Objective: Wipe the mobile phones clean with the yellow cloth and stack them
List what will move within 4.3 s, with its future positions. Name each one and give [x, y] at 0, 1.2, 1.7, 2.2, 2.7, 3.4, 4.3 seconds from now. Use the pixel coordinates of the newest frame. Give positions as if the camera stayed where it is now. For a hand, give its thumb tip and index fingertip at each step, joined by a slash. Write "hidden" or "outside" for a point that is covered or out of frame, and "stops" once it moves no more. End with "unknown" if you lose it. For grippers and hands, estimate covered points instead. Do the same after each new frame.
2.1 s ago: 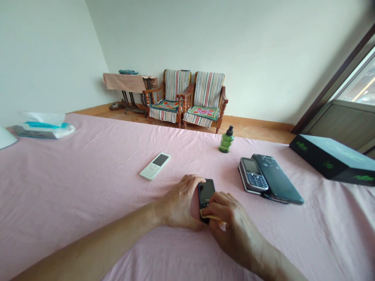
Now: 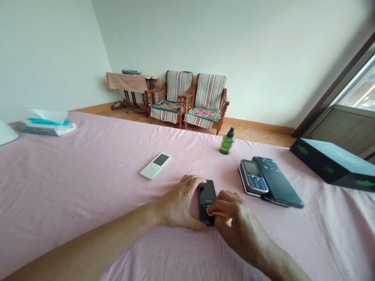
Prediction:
yellow cloth: [219, 215] [211, 216] [211, 217] [218, 215] [227, 224] [229, 226] [228, 220]
right hand: [219, 217]/[206, 220] [218, 218]/[200, 221] [218, 223]/[200, 229] [221, 218]/[204, 218] [231, 231]/[214, 238] [234, 233]/[219, 243] [232, 224]/[218, 234]

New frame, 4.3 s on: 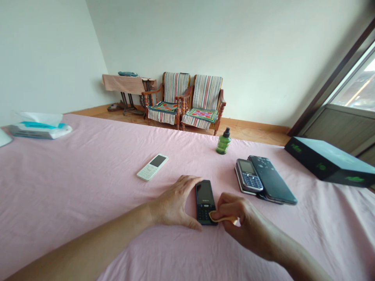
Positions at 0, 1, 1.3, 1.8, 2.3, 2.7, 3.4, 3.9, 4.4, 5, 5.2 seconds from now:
black keypad phone: [206, 202] [206, 202] [206, 202] [206, 201] [207, 202] [209, 204] [209, 212] [255, 183] [270, 174] [274, 175] [274, 175]
yellow cloth: [224, 219] [220, 217] [218, 216] [215, 216] [227, 212] [229, 222] [244, 217] [249, 217] [245, 217] stops
left hand: [202, 232]/[205, 182] [201, 231]/[206, 181] [202, 232]/[206, 181] [202, 230]/[206, 181] [203, 231]/[206, 181] [202, 234]/[206, 180] [199, 226]/[205, 181] [229, 191]/[229, 158] [247, 183]/[246, 157] [231, 167]/[223, 142] [191, 157]/[185, 141]
right hand: [228, 222]/[214, 233] [226, 222]/[208, 228] [223, 219]/[206, 225] [223, 222]/[206, 229] [229, 217]/[216, 224] [233, 229]/[217, 236] [239, 218]/[228, 217] [247, 221]/[238, 218] [246, 220]/[235, 216] stops

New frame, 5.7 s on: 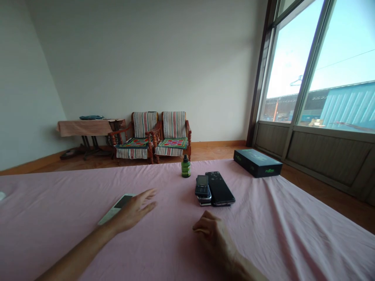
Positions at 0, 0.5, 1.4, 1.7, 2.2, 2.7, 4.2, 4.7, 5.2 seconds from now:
white keypad phone: [115, 209] [115, 209] [115, 209] [119, 208] [125, 207] [168, 224] [147, 233] [149, 231] [161, 222]
yellow cloth: [201, 231] [202, 229] [203, 229] [201, 231] [201, 231] [202, 231] [179, 228] [177, 222] [182, 215]
left hand: [156, 202]/[156, 192] [191, 188]/[192, 182] [184, 193]/[183, 182] [140, 205]/[134, 189] [126, 212]/[127, 201] [172, 224]/[170, 203] [165, 269]/[168, 201] [162, 272]/[168, 202] [158, 234]/[167, 203]
right hand: [204, 235]/[193, 234] [205, 234]/[195, 234] [205, 234]/[195, 233] [203, 234]/[194, 234] [204, 234]/[194, 235] [205, 235]/[194, 234] [181, 230]/[171, 233] [181, 227]/[172, 229] [180, 221]/[172, 221]

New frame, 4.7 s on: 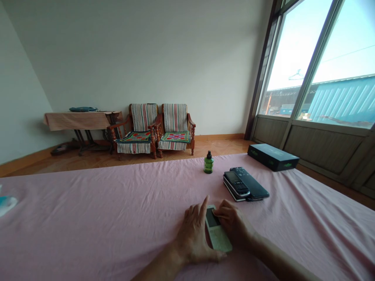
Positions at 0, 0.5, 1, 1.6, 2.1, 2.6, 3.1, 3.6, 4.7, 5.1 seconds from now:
white keypad phone: [217, 229] [215, 218] [213, 211] [221, 221] [223, 224] [222, 224] stops
yellow cloth: [220, 216] [221, 209] [222, 203] [215, 197] hidden hidden hidden hidden hidden hidden
left hand: [223, 264]/[209, 198] [200, 228]/[206, 199] [213, 237]/[205, 203] [223, 261]/[204, 197] [224, 262]/[204, 195] [224, 262]/[204, 195] [223, 260]/[206, 195] [223, 261]/[206, 196] [226, 261]/[207, 199] [227, 261]/[208, 204]
right hand: [225, 221]/[216, 223] [221, 215]/[213, 216] [222, 218]/[215, 220] [219, 216]/[210, 218] [218, 211]/[211, 216] [217, 210]/[210, 215] [217, 221]/[209, 227] [217, 222]/[210, 227] [213, 212]/[208, 215] [216, 213]/[208, 215]

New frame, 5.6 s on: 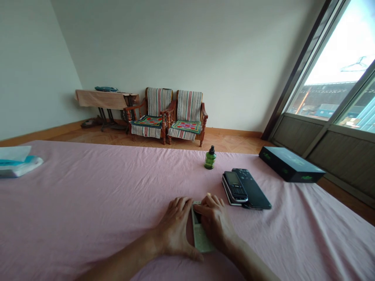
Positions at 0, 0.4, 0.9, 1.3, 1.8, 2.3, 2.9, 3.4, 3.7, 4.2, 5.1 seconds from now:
yellow cloth: [208, 195] [208, 204] [208, 213] [214, 223] [217, 219] [220, 215] [212, 227] [213, 232] [204, 230] [205, 232] hidden
left hand: [203, 264]/[199, 203] [200, 261]/[200, 206] [200, 257]/[200, 205] [201, 258]/[199, 203] [201, 263]/[198, 202] [201, 263]/[198, 202] [201, 261]/[199, 203] [201, 261]/[199, 203] [201, 261]/[201, 205] [201, 261]/[201, 205] [201, 255]/[194, 189]
right hand: [205, 214]/[196, 217] [201, 226]/[194, 231] [207, 241]/[194, 245] [210, 249]/[201, 255] [208, 206]/[199, 205] [217, 232]/[205, 231] [213, 228]/[203, 233] [215, 232]/[204, 237] [209, 231]/[198, 237] [209, 230]/[199, 235] [200, 208]/[190, 208]

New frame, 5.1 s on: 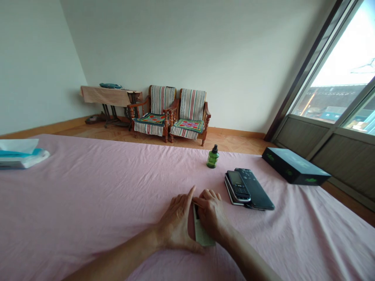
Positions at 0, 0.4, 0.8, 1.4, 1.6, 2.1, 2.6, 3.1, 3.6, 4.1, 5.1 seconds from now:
yellow cloth: hidden hidden [221, 219] [221, 216] [214, 231] [221, 207] [225, 213] [224, 212] [221, 207] [221, 211] [211, 227]
left hand: [203, 252]/[196, 187] [203, 254]/[199, 197] [202, 254]/[201, 199] stops
right hand: [201, 206]/[191, 205] [213, 208]/[202, 208] [221, 244]/[209, 246] [219, 239]/[207, 240] [218, 233]/[209, 236] [216, 228]/[207, 231] [218, 233]/[206, 230] [216, 229]/[205, 228] [219, 230]/[205, 230] [218, 234]/[208, 238] [214, 229]/[202, 232]

